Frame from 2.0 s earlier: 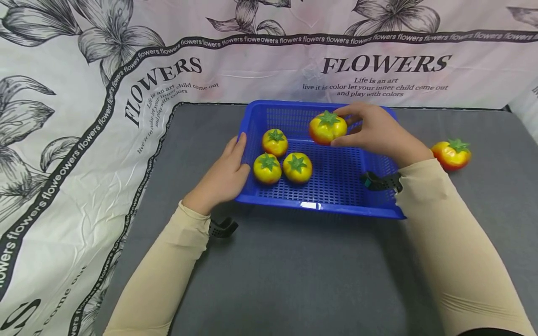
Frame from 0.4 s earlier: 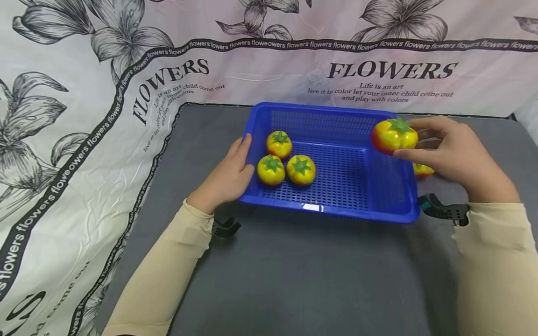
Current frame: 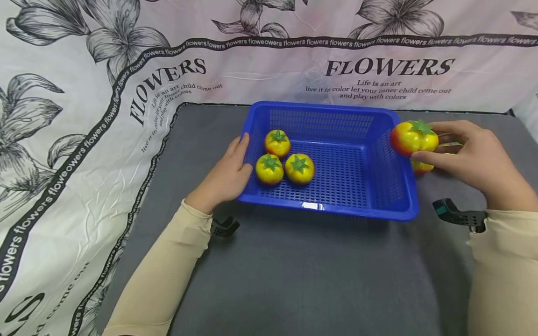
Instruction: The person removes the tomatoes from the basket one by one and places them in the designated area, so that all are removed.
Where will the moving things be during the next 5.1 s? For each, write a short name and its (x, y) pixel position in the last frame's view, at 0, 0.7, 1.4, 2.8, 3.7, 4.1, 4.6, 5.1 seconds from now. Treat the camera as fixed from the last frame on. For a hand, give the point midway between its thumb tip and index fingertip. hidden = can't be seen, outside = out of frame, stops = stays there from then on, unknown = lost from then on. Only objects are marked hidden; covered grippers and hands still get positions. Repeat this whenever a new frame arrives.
yellow-red tomato: (414, 138) (437, 152) (432, 176) (429, 184) stops
right hand: (421, 141) (448, 154) (438, 178) (431, 186) (440, 184) (449, 173) (440, 156) (422, 143)

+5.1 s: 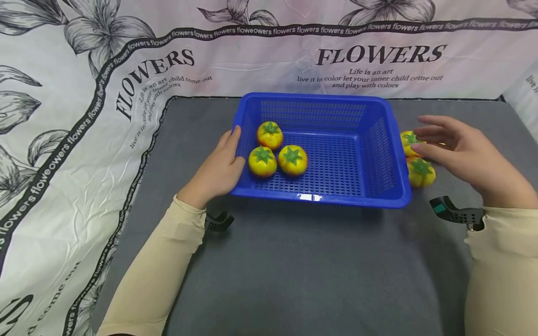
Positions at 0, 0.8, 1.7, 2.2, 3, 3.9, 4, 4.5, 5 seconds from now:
right hand: (414, 132) (370, 125) (331, 119) (309, 122) (297, 142) (292, 160) stops

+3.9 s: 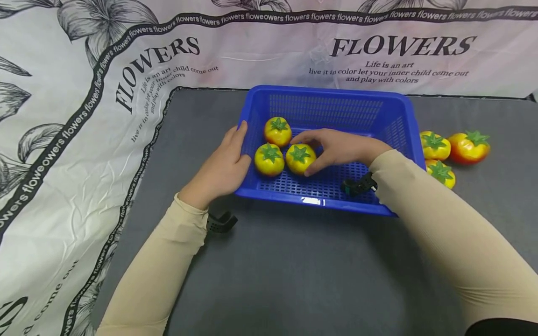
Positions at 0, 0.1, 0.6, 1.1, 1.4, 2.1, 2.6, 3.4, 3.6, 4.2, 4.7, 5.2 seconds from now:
yellow-red tomato: (300, 159) (300, 159) (301, 157) (301, 157) (303, 154) (308, 146) (322, 137) (340, 127) (349, 121) (390, 110) (446, 111) (478, 124)
right hand: (301, 159) (301, 160) (302, 159) (303, 158) (304, 155) (309, 147) (323, 137) (340, 127) (349, 121) (391, 108) (447, 108) (480, 120)

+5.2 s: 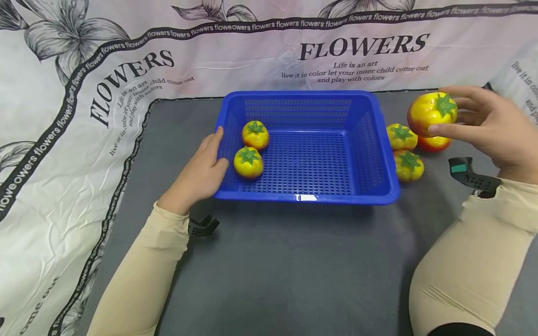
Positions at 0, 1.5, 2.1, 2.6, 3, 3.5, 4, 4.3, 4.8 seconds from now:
yellow-red tomato: (432, 114) (452, 153) (446, 162) (440, 166) stops
right hand: (434, 110) (458, 148) (452, 157) (447, 159) (448, 158) (466, 148) (501, 123) (491, 110) (462, 99)

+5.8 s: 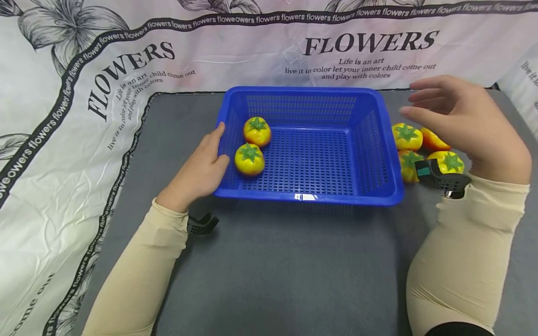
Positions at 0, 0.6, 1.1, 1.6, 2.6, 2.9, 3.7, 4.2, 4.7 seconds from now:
right hand: (410, 101) (362, 112) (338, 127) (322, 122) (282, 123) (268, 124) (256, 128) (256, 127) (262, 124)

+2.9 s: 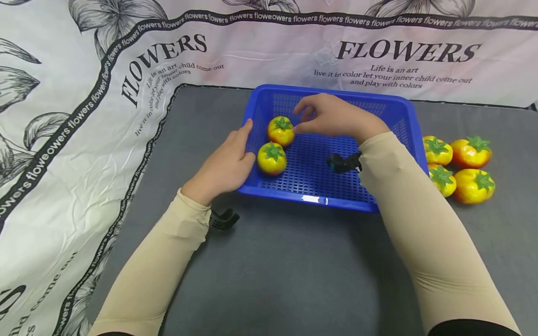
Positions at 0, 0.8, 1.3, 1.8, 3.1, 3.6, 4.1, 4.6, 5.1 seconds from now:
yellow-red tomato: (281, 131) (280, 131) (282, 129) (289, 126) (318, 145) (327, 147) (340, 145) (362, 149) (398, 160)
right hand: (297, 125) (282, 128) (283, 127) (289, 124) (318, 142) (327, 143) (341, 142) (363, 148) (401, 158)

